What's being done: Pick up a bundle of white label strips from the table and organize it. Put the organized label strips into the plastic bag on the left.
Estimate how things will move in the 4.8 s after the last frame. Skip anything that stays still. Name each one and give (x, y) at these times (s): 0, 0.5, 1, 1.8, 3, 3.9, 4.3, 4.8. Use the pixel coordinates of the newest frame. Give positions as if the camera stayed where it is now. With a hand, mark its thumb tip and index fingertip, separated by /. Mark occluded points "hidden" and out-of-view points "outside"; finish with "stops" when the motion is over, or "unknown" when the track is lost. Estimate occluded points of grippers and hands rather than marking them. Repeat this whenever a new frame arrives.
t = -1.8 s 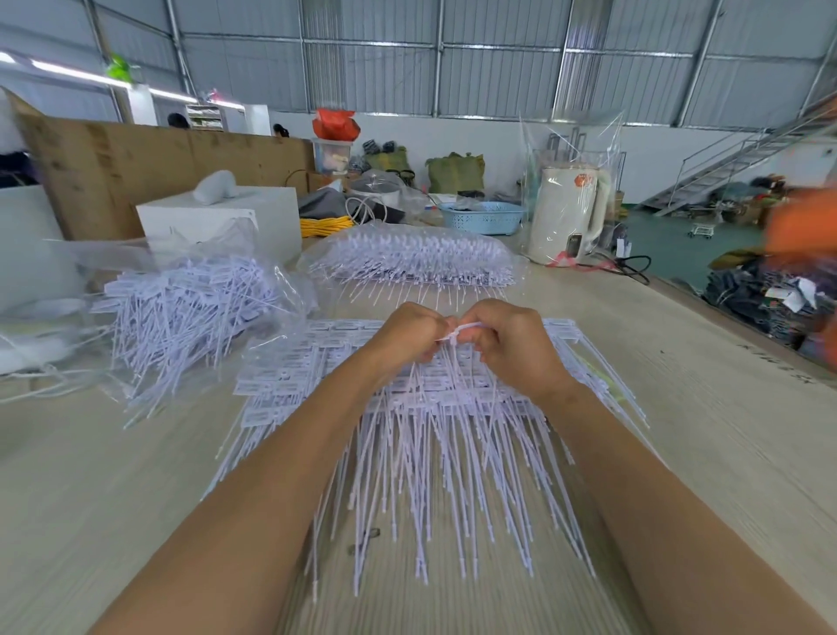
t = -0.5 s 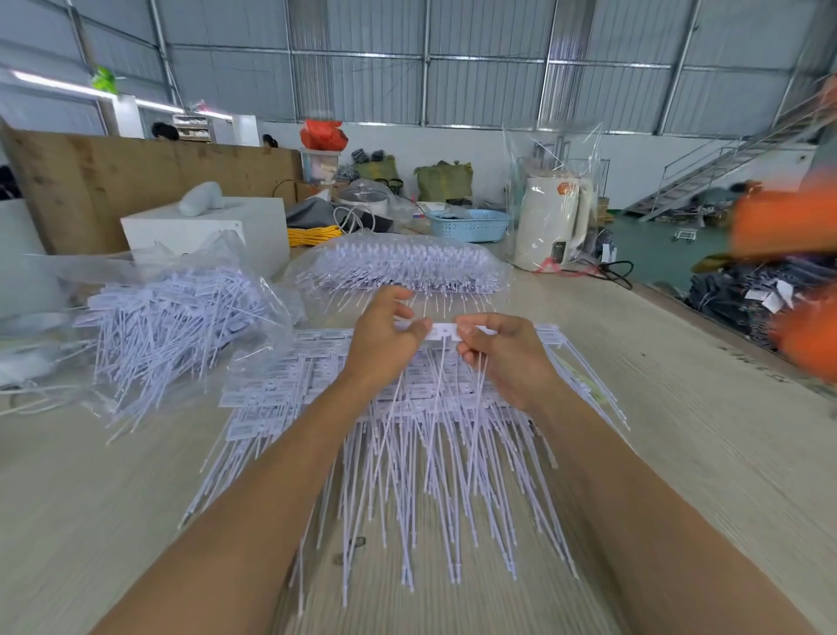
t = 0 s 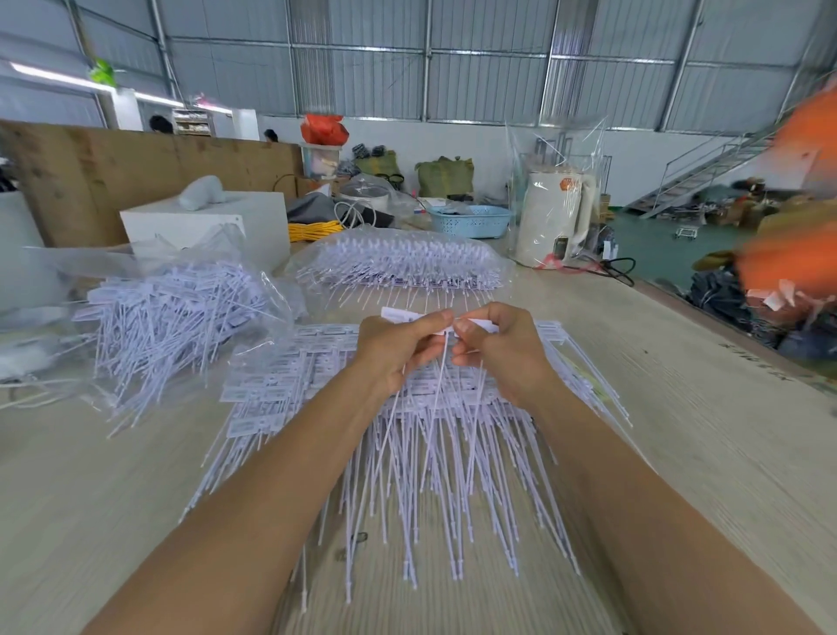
bundle of white label strips: (445, 348) (401, 316) (457, 330) (454, 336) (459, 334) (320, 268) (138, 304) (130, 305)
left hand: (454, 315)/(442, 323) (419, 282)/(416, 296) (452, 278)/(450, 299) (448, 276)/(444, 313) (428, 250)/(476, 291) (319, 302)/(332, 319) (142, 328)/(148, 343) (136, 329)/(125, 328)
right hand: (456, 323)/(457, 325) (543, 252)/(545, 249) (467, 296)/(468, 299) (453, 302)/(454, 316) (443, 287)/(441, 299) (312, 233)/(319, 224) (118, 287)/(151, 253) (211, 324)/(200, 324)

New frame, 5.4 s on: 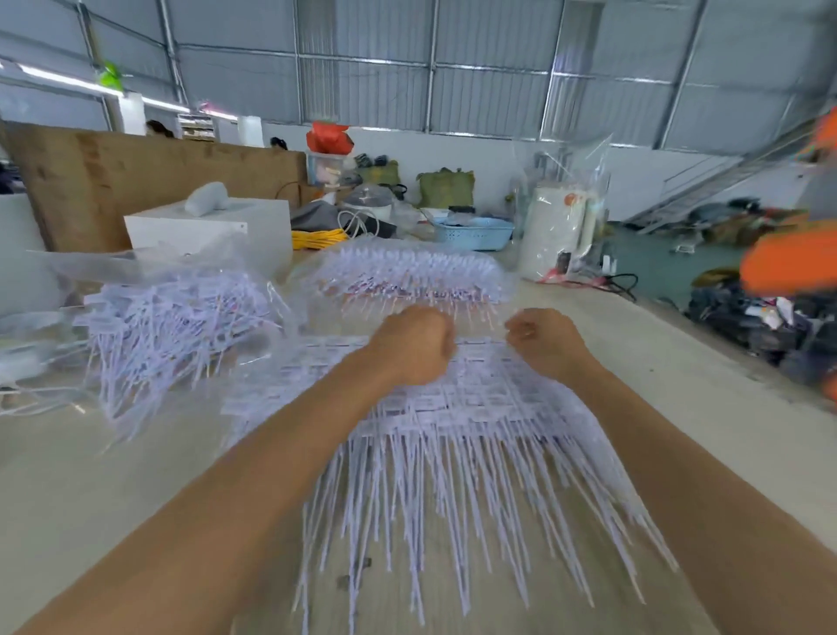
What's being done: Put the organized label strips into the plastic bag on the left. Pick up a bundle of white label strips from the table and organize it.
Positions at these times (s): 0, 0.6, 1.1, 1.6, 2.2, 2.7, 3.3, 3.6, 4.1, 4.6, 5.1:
bundle of white label strips: (473, 351) (487, 353) (506, 322) (496, 349) (531, 350) (524, 351) (515, 355) (511, 355) (490, 342) (500, 359) (482, 357)
left hand: (448, 340)/(443, 338) (450, 362)/(443, 345) (462, 298)/(469, 284) (484, 332)/(494, 332) (540, 322)/(530, 341) (523, 342)/(526, 343) (509, 345)/(510, 338) (510, 335)/(502, 354) (490, 315)/(494, 337) (476, 347)/(476, 343) (472, 327)/(465, 350)
right hand: (514, 334)/(509, 329) (540, 356)/(537, 352) (563, 318)/(565, 315) (555, 329)/(538, 323) (570, 323)/(564, 325) (586, 257)/(590, 253) (514, 332)/(512, 335) (514, 324)/(519, 331) (601, 272)/(601, 277) (490, 330)/(494, 342) (481, 325)/(483, 328)

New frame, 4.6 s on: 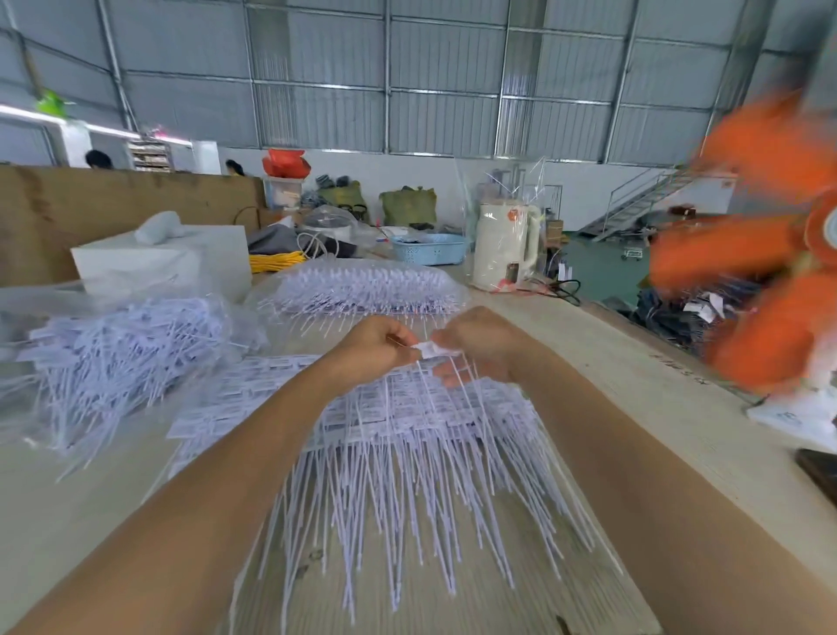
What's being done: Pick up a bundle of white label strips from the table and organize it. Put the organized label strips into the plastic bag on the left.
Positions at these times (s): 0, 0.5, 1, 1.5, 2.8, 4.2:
bundle of white label strips: (438, 363) (422, 362) (412, 349) (418, 352) (455, 327) (40, 352)
left hand: (418, 354)/(419, 350) (413, 336)/(408, 357) (396, 361)/(410, 356) (412, 360)/(409, 352) (441, 287)/(459, 331) (30, 364)/(47, 378)
right hand: (429, 338)/(434, 348) (421, 333)/(424, 336) (509, 294)/(506, 291) (409, 331)/(412, 329) (448, 285)/(452, 291) (117, 392)/(103, 376)

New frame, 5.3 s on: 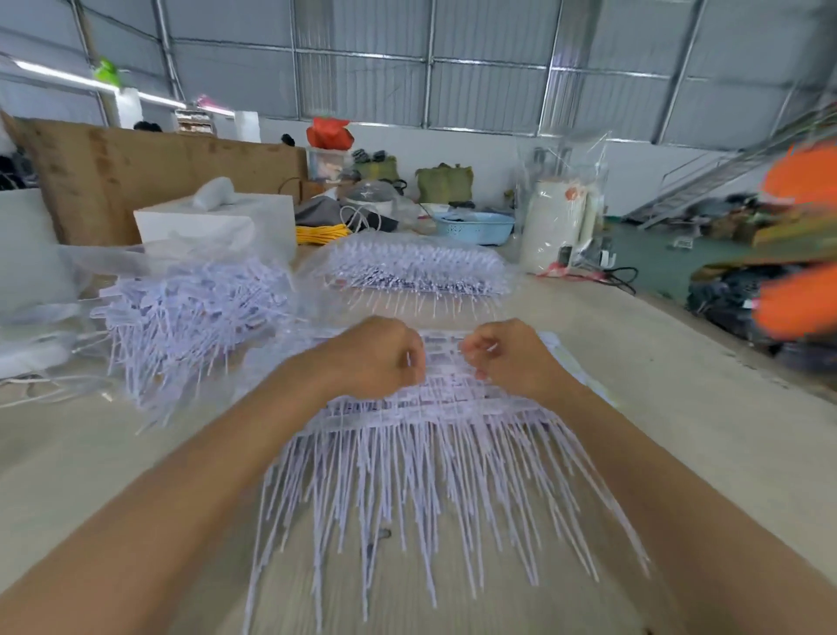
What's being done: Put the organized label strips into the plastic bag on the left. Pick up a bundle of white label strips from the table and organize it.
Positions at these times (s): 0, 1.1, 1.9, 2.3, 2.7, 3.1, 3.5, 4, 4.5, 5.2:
bundle of white label strips: (442, 343) (400, 336) (470, 331) (468, 341) (454, 347) (470, 356) (452, 343) (425, 339) (473, 358) (451, 351)
left hand: (427, 376)/(417, 383) (421, 307)/(411, 316) (470, 323)/(455, 308) (462, 320)/(455, 343) (443, 338)/(453, 349) (461, 346)/(477, 302) (450, 324)/(444, 331) (418, 318)/(414, 344) (454, 320)/(475, 308) (456, 314)/(445, 330)
right hand: (475, 357)/(464, 356) (539, 273)/(546, 273) (485, 309)/(476, 297) (475, 330)/(481, 337) (540, 280)/(549, 281) (462, 333)/(466, 338) (469, 324)/(464, 316) (493, 285)/(493, 296) (466, 318)/(467, 328) (456, 334)/(459, 329)

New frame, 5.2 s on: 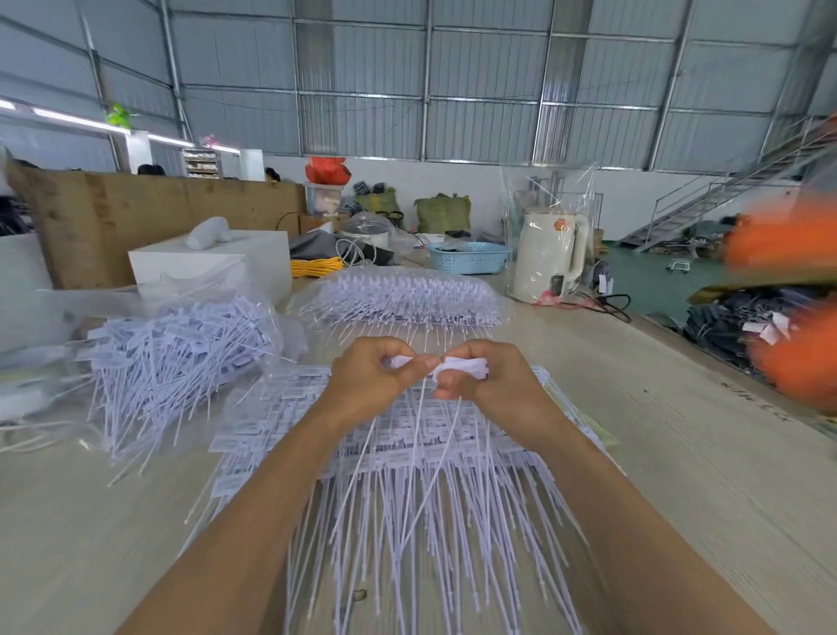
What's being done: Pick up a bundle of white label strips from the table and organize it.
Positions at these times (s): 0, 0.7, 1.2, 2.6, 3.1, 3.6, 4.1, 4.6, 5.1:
bundle of white label strips: (434, 390) (431, 384) (447, 382) (448, 366) (479, 368) (460, 373) (464, 356) (462, 341) (387, 337)
left hand: (437, 353)/(427, 370) (438, 350)/(430, 372) (427, 352)/(439, 375) (414, 337)/(413, 348) (443, 338)/(445, 354) (452, 358)/(459, 341) (452, 354)/(446, 335) (454, 340)/(453, 346) (376, 349)/(384, 379)
right hand: (438, 374)/(440, 369) (455, 362)/(448, 351) (447, 354)/(452, 363) (445, 346)/(442, 342) (479, 326)/(479, 333) (453, 339)/(452, 335) (457, 310)/(459, 310) (454, 289)/(458, 287) (380, 294)/(386, 285)

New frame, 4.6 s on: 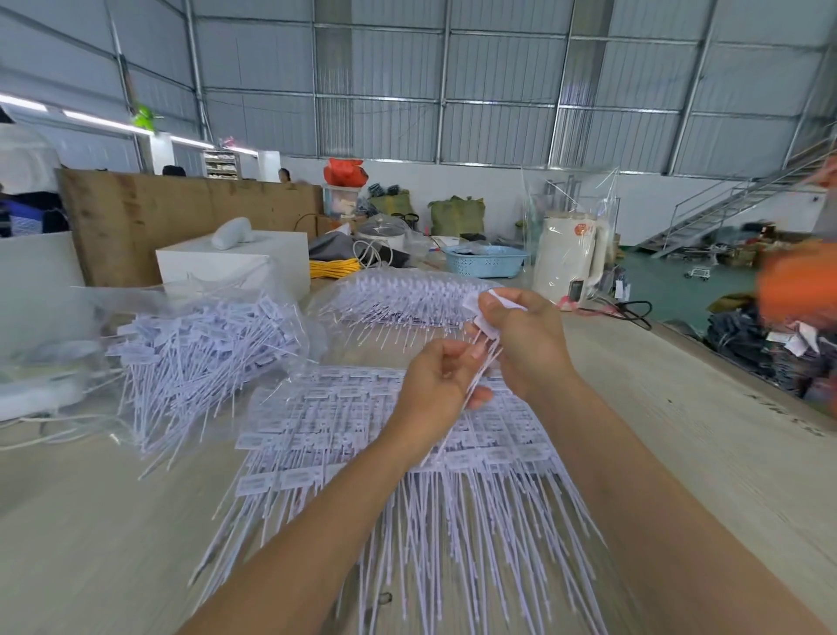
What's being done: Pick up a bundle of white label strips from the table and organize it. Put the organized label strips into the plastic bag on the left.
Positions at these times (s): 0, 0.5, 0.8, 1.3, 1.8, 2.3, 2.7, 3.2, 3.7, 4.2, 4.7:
bundle of white label strips: (487, 346) (413, 340) (237, 350) (176, 351) (218, 318) hidden hidden hidden hidden hidden hidden
bundle of white label strips: hidden hidden hidden hidden hidden (485, 382) (501, 381) (514, 346) (551, 358) (542, 361) (521, 365)
left hand: (480, 344)/(477, 351) (401, 352)/(409, 382) (221, 377)/(233, 416) (185, 351)/(191, 357) (228, 345)/(226, 336) (524, 435)/(503, 420) (476, 384)/(454, 382) (489, 329)/(484, 324) (566, 334)/(556, 363) (558, 323)/(542, 358) (530, 329)/(518, 354)
right hand: (480, 293)/(484, 292) (406, 297)/(412, 288) (225, 319)/(238, 288) (177, 380)/(177, 344) (299, 386)/(286, 388) (550, 396)/(543, 395) (557, 402)/(545, 407) (593, 339)/(579, 340) (587, 337)/(593, 325) (567, 328)/(567, 343) (581, 325)/(573, 343)

